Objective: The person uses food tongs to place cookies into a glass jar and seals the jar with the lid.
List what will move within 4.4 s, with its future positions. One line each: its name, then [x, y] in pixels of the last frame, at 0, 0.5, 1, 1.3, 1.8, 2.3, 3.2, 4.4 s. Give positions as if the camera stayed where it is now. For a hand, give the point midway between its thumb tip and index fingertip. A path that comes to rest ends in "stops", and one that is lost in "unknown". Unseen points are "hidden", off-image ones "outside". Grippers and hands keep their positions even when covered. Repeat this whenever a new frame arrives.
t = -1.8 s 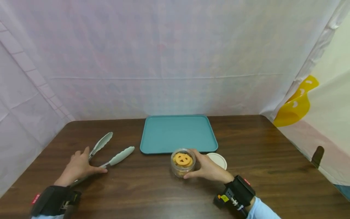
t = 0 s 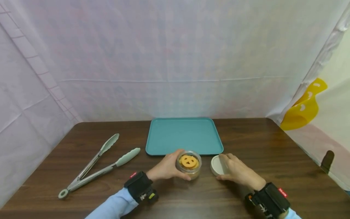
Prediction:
round white jar lid: [220, 165] [212, 156] [194, 158] [190, 158] stops
right hand: [216, 166] [207, 154] [190, 156] [185, 157] stops

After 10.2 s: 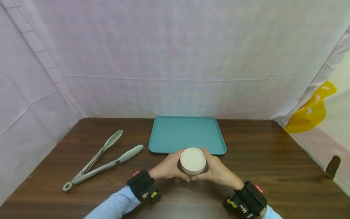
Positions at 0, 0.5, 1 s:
glass cookie jar: [193, 165] [205, 166] [231, 163]
round white jar lid: [193, 159] [205, 160] [232, 157]
left hand: [189, 165] [201, 165] [224, 163]
right hand: [192, 163] [204, 162] [228, 161]

